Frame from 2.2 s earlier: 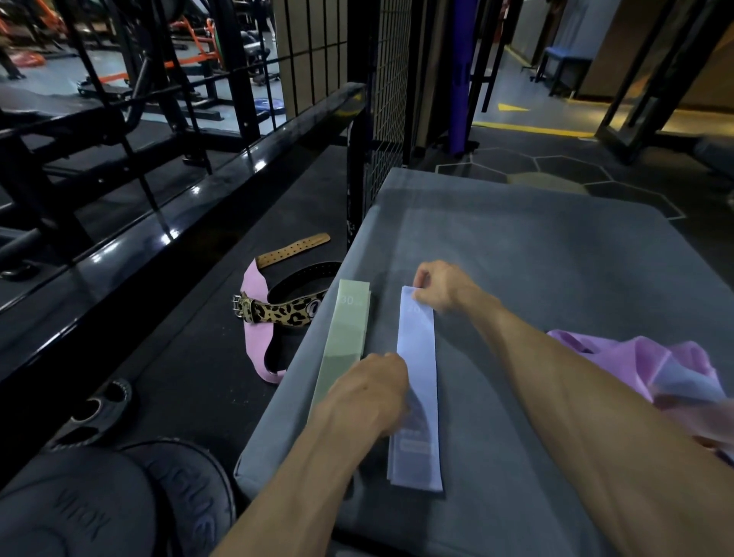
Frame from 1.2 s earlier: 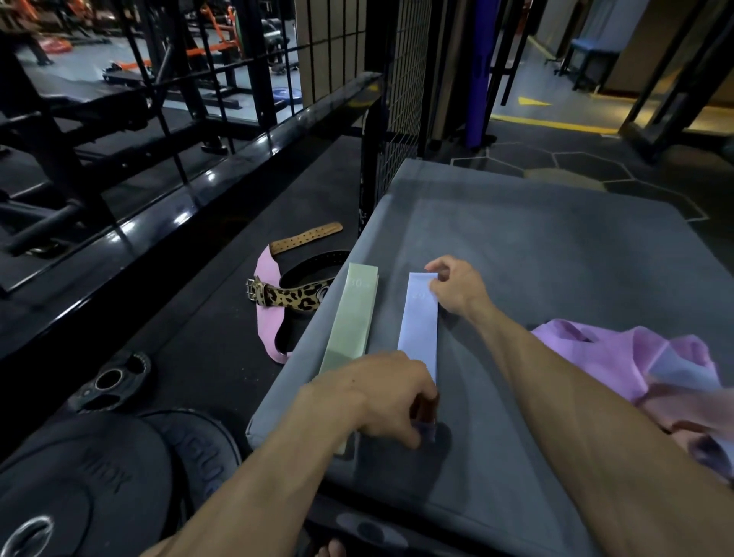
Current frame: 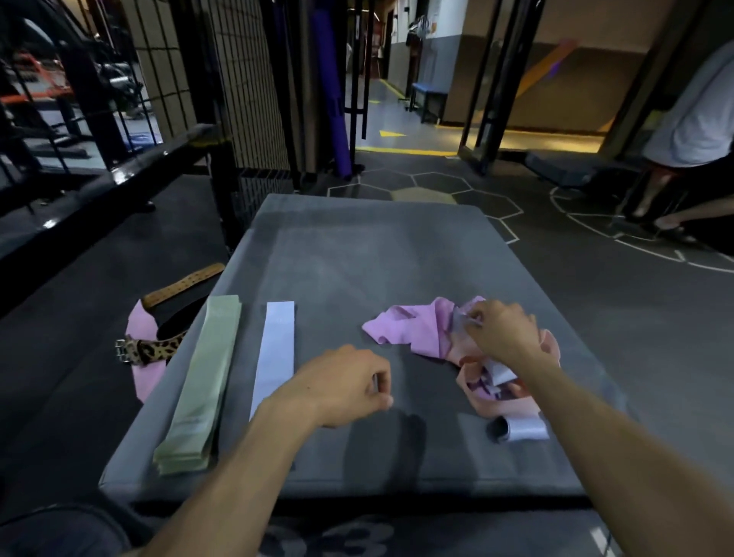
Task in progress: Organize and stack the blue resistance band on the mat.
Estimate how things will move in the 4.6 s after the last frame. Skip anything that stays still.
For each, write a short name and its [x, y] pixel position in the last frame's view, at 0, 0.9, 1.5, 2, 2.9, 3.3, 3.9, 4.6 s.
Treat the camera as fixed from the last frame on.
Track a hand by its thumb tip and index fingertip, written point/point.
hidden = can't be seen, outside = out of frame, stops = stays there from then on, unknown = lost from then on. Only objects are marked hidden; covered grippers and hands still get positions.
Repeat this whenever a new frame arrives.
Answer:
blue resistance band: [466, 316] [479, 261] [401, 318] [351, 360] [339, 345] [349, 291] [308, 343] [270, 367]
left hand: [391, 397]/[382, 396] [383, 345]/[383, 343] [345, 316]/[339, 286] [338, 309]/[352, 294] [333, 263]/[337, 266] [331, 378]/[340, 369] [262, 424]/[259, 403] [240, 429]/[250, 417]
right hand: [476, 319]/[471, 314] [487, 227]/[480, 217] [404, 305]/[382, 308] [362, 313]/[357, 323] [351, 274]/[349, 266] [383, 208]/[383, 210] [345, 250]/[345, 253] [285, 298]/[286, 296]

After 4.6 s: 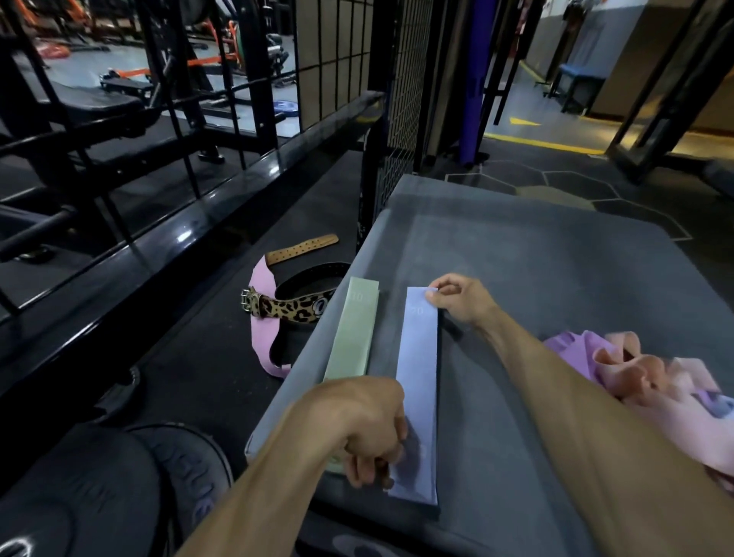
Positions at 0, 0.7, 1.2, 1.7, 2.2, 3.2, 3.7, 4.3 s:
blue resistance band: hidden hidden outside outside outside outside outside [543, 426]
left hand: [391, 449]/[400, 435] [399, 436]/[385, 439] [384, 451]/[400, 443] [414, 430]/[407, 424] [579, 407]/[576, 389] [602, 448]/[599, 433] [677, 484]/[654, 405] [562, 349]/[520, 371]
right hand: [431, 297]/[432, 296] [434, 312]/[450, 325] [451, 434]/[435, 378] [503, 456]/[489, 413] outside outside outside [593, 333]/[583, 327]

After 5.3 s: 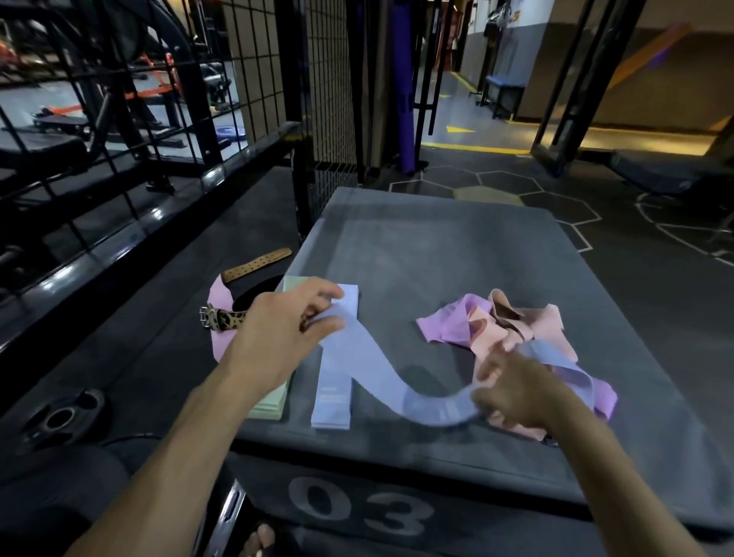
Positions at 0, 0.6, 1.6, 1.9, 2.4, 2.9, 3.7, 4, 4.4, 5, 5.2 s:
blue resistance band: [388, 385] [381, 342] [339, 347] [339, 351] [338, 352] [339, 353] [344, 310] stops
blue resistance band: [564, 368] [564, 368] [564, 368] [564, 368] [564, 368] [564, 368] [564, 368] [558, 374] [589, 355] [448, 344] [421, 330]
left hand: [340, 322]/[341, 299] [352, 281]/[350, 270] [351, 286]/[353, 286] [349, 288]/[352, 286] [346, 284]/[354, 285] [344, 286]/[351, 288] [363, 352]/[341, 332] [379, 334]/[349, 312] [387, 330]/[380, 320] [401, 295]/[407, 323] [391, 306]/[398, 315]
right hand: [480, 396]/[482, 383] [379, 363]/[393, 368] [334, 381]/[349, 359] [335, 387]/[352, 354] [341, 394]/[349, 370] [348, 393]/[347, 368] [476, 349]/[460, 345] [559, 378]/[557, 343] [626, 316]/[604, 301] [462, 300]/[440, 276] [444, 300]/[421, 277]

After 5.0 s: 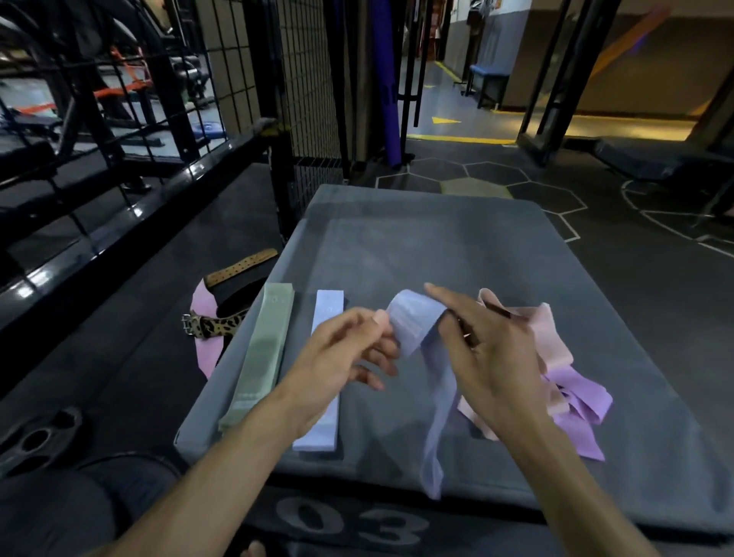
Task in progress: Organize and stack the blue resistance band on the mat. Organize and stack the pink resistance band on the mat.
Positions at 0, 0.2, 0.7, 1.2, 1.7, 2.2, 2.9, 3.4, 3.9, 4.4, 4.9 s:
blue resistance band: [436, 362] [408, 346] [375, 355] [343, 338] [337, 323] [310, 349] [309, 355] [304, 353] [325, 347] stops
pink resistance band: [479, 419] [479, 419] [479, 419] [479, 419] [479, 419] [479, 419] [479, 419] [479, 419] [479, 419] [479, 419] [516, 384]
left hand: [384, 310]/[393, 337] [374, 320]/[383, 327] [360, 319]/[375, 329] [253, 304]/[267, 314] [288, 390]/[281, 389] [314, 414]/[306, 415] [306, 418]/[290, 430] [304, 381]/[304, 364] [318, 376]/[312, 364] [381, 353]/[369, 352] [398, 359]/[391, 357]
right hand: [450, 312]/[426, 286] [431, 312]/[406, 287] [371, 378]/[355, 347] [423, 369]/[427, 368] [396, 254]/[394, 250] [334, 289]/[330, 285] [333, 296]/[333, 287] [341, 324]/[340, 333] [345, 336]/[362, 316] [458, 380]/[475, 349] [496, 356]/[494, 345]

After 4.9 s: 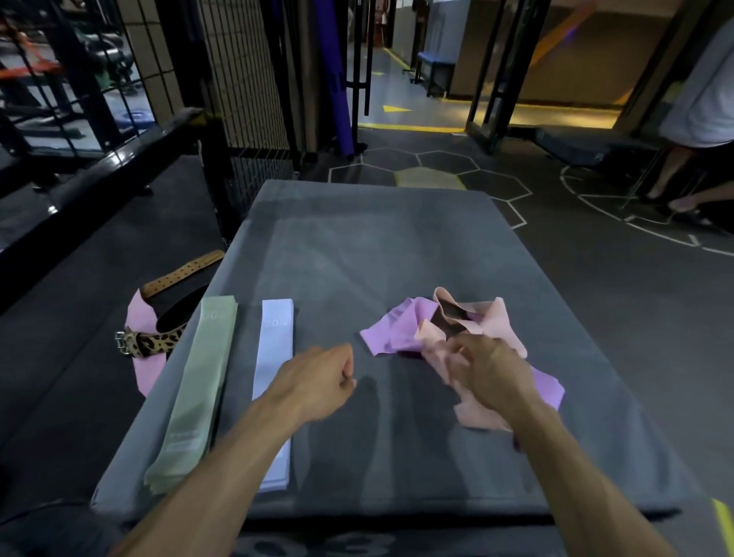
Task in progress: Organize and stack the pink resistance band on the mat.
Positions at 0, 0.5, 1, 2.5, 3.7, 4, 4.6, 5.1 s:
pink resistance band: [473, 388] [450, 320] [424, 375] [362, 345] [380, 371] [372, 347] [341, 382] [363, 392]
left hand: [352, 374]/[344, 372] [369, 354]/[369, 351] [397, 343]/[393, 338] [342, 280]/[314, 286] [383, 346]/[385, 327] [376, 317]/[371, 313] [388, 291]/[383, 272] [378, 296]/[380, 296]
right hand: [452, 359]/[450, 347] [474, 304]/[466, 304] [425, 346]/[424, 356] [369, 367]/[361, 372] [395, 331]/[388, 335] [389, 328]/[384, 350] [416, 294]/[369, 305] [392, 327]/[376, 336]

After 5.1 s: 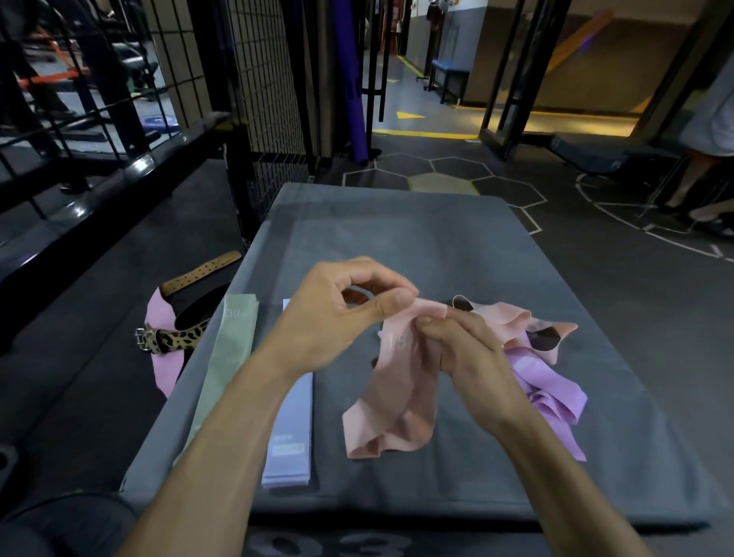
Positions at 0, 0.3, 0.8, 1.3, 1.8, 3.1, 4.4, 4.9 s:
pink resistance band: [399, 385] [398, 368] [414, 341] [367, 373] [363, 384] [366, 394] stops
pink resistance band: [505, 322] [505, 322] [505, 322] [505, 322] [505, 322] [541, 318] [697, 330] [551, 343]
left hand: [409, 293]/[409, 294] [423, 276]/[416, 276] [410, 252]/[404, 253] [362, 272]/[359, 270] [352, 297]/[356, 301] [457, 364]/[459, 357] [483, 254]/[509, 241] [396, 296]/[404, 285]
right hand: [421, 325]/[402, 334] [406, 334]/[377, 319] [393, 365]/[372, 356] [376, 465]/[367, 458] [359, 457]/[378, 430] [439, 399]/[448, 405] [501, 296]/[473, 304] [428, 327]/[427, 341]

